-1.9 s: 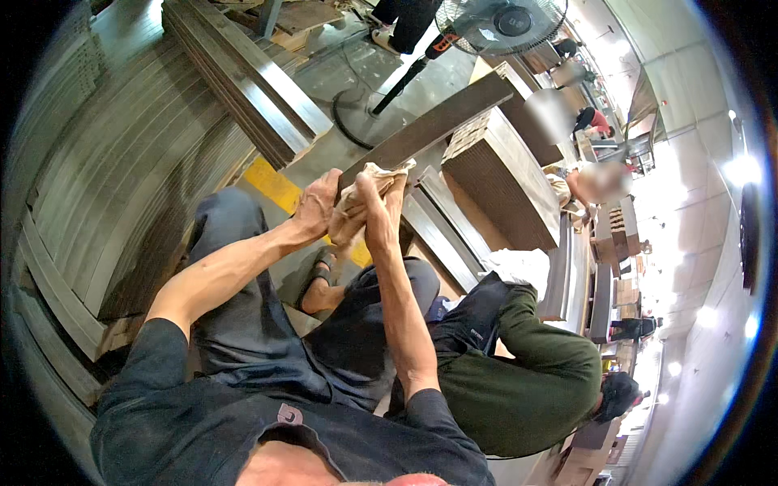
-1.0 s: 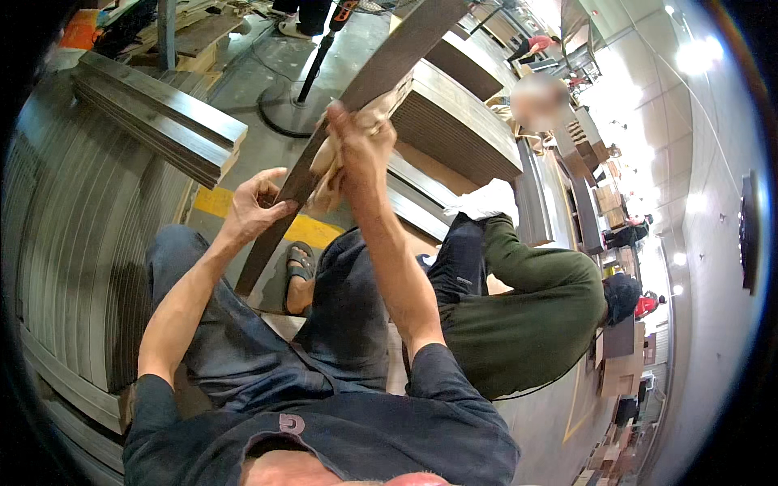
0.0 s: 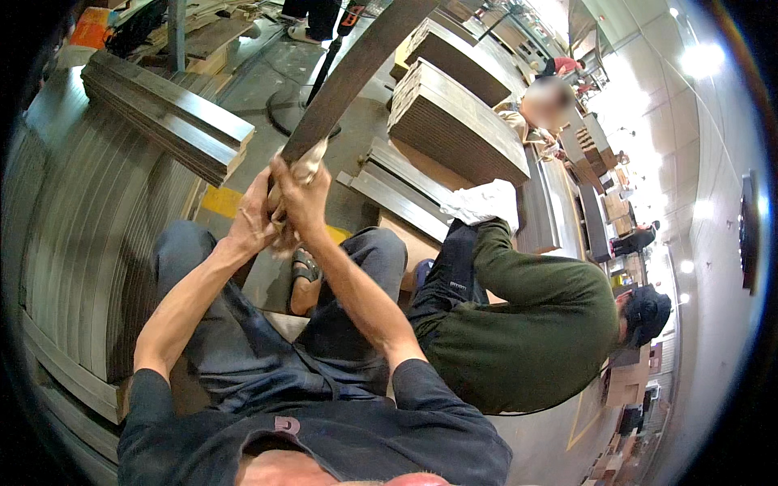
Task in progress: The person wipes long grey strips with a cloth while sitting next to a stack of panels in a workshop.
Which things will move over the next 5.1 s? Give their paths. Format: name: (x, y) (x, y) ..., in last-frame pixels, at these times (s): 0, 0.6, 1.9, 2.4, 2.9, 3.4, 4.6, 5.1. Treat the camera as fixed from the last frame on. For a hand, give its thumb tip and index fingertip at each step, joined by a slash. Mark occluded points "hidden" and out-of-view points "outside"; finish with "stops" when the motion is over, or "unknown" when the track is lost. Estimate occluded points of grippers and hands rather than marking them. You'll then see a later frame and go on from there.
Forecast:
beige wiping cloth: (295, 188) (259, 184) (247, 154) (352, 68) (231, 252) (268, 285) (280, 205) (277, 207)
long grey strip: (304, 140) (117, 171) (240, 153) (288, 167) (211, 169) (172, 175) (158, 131) (173, 129)
left hand: (283, 211)/(281, 165) (138, 158)/(118, 128) (247, 217)/(243, 187) (266, 245)/(263, 212) (218, 173)/(210, 138) (184, 170)/(129, 133) (169, 112)/(137, 120) (169, 107)/(156, 116)
right hand: (287, 153)/(293, 155) (226, 178)/(220, 159) (238, 115)/(246, 92) outside (225, 251)/(229, 213) (246, 301)/(235, 283) (270, 219)/(270, 189) (272, 223)/(270, 193)

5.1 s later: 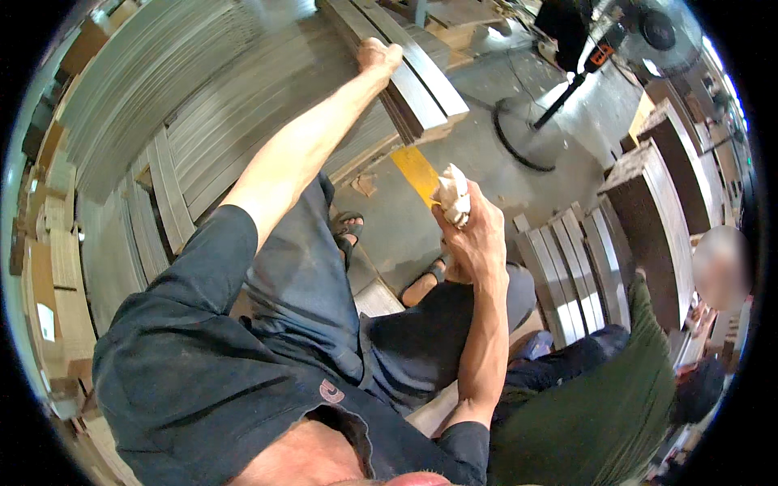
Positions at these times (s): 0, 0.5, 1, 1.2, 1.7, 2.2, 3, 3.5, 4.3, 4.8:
beige wiping cloth: (452, 197) (480, 201) (508, 262) (493, 267) (495, 261) (479, 169) (376, 185) (605, 76) (541, 193) (561, 137)
long grey strip: (391, 70) (363, 32) stops
long grey strip: hidden hidden (544, 275) (544, 275) (545, 277) (548, 222) (499, 132) (495, 134) (456, 138) (472, 167)
left hand: (394, 49)/(379, 51) (366, 92)/(370, 82) (388, 171)/(395, 164) (379, 183)/(387, 175) (383, 186)/(398, 181) (389, 191)/(402, 183) (497, 162)/(510, 150) (483, 164)/(492, 139) (459, 176)/(470, 156) (477, 199)/(483, 194)
right hand: (438, 209)/(454, 180) (460, 209)/(483, 186) (509, 252)/(510, 253) (499, 256)/(499, 258) (517, 256)/(519, 260) (508, 157)/(510, 160) (462, 108)/(438, 97) (572, 68)/(575, 67) (500, 206)/(512, 204) (587, 98)/(624, 94)

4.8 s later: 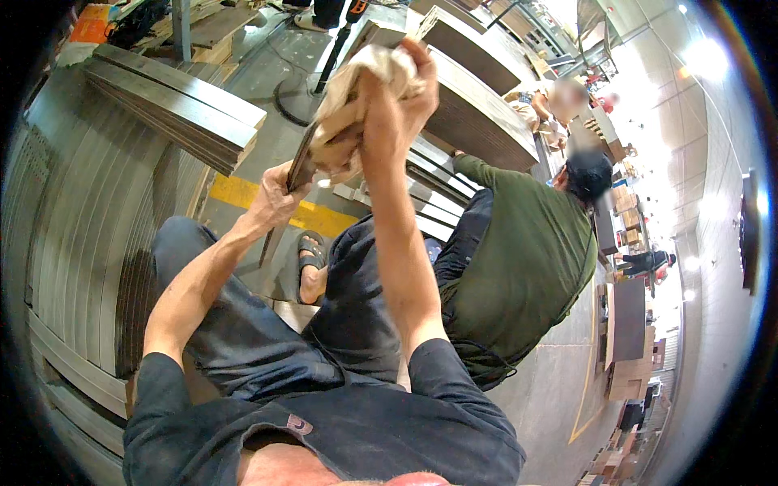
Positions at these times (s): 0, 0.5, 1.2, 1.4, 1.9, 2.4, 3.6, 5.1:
beige wiping cloth: (359, 103) (278, 173) (302, 190) (282, 213) (243, 214) (304, 209) (270, 187) (378, 86)
long grey strip: (299, 164) (286, 143) (311, 169) (293, 157) (225, 138) (311, 174) (271, 158) (275, 175)
left hand: (309, 185)/(311, 178) (310, 188)/(303, 150) (284, 201)/(284, 177) (289, 180)/(281, 150) (220, 119)/(225, 86) (270, 154)/(273, 141) (234, 139)/(235, 129) (282, 200)/(273, 155)
right hand: (370, 64)/(402, 44) (276, 153)/(311, 117) (287, 181)/(301, 165) (268, 191)/(287, 167) (257, 219)/(267, 170) (288, 190)/(309, 142) (283, 205)/(286, 184) (420, 71)/(391, 51)

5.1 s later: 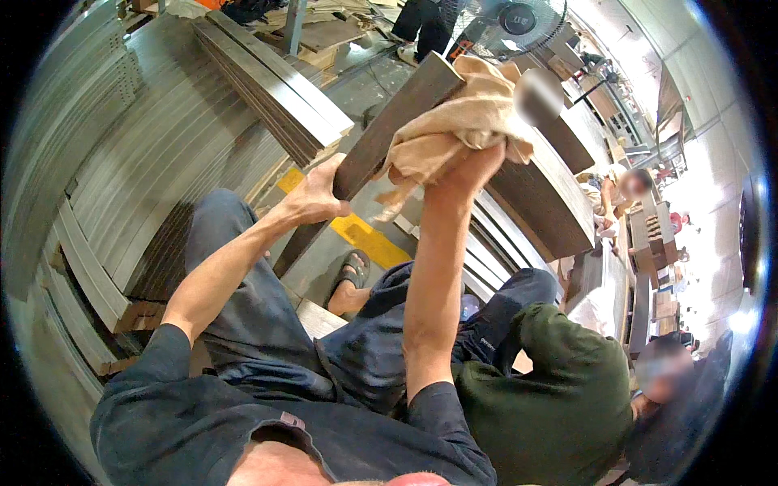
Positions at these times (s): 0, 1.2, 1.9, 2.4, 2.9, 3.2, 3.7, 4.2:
beige wiping cloth: (459, 128) (319, 228) (385, 170) (291, 262) (324, 248) (303, 256) (355, 220) (341, 224)
long grey strip: (353, 174) (321, 173) (332, 211) (313, 206) (228, 113) (216, 142) (227, 134) (239, 122)
left hand: (347, 207)/(351, 164) (337, 201)/(332, 179) (324, 238)/(335, 200) (320, 229)/(319, 193) (204, 75)/(224, 47) (210, 120)/(197, 85) (248, 123)/(226, 108) (254, 120)/(231, 121)
right hand: (499, 122)/(477, 99) (309, 233)/(336, 201) (373, 168)/(392, 150) (296, 253)/(302, 251) (313, 243)/(320, 227) (294, 255)/(300, 230) (354, 219)/(348, 199) (344, 226)/(349, 214)

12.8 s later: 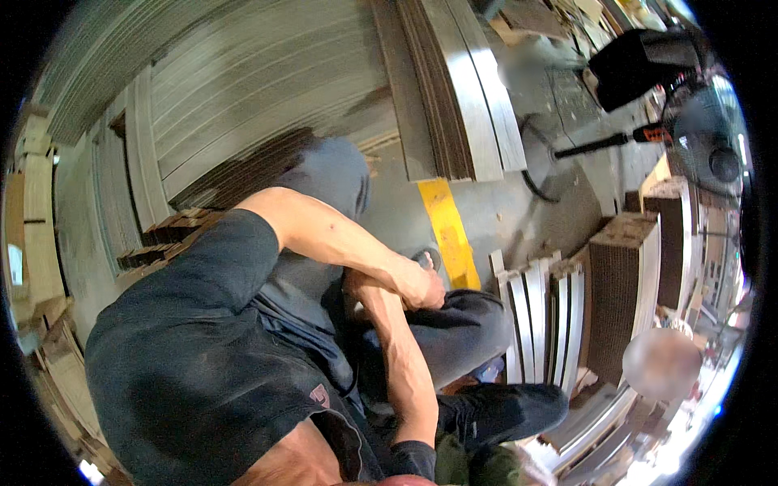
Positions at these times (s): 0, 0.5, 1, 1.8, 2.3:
beige wiping cloth: hidden hidden (340, 285) (495, 285) (520, 240)
left hand: (415, 301)/(420, 298) (401, 297)/(412, 294) (428, 277)/(442, 271) (409, 263)/(415, 256) (416, 250)/(433, 242)

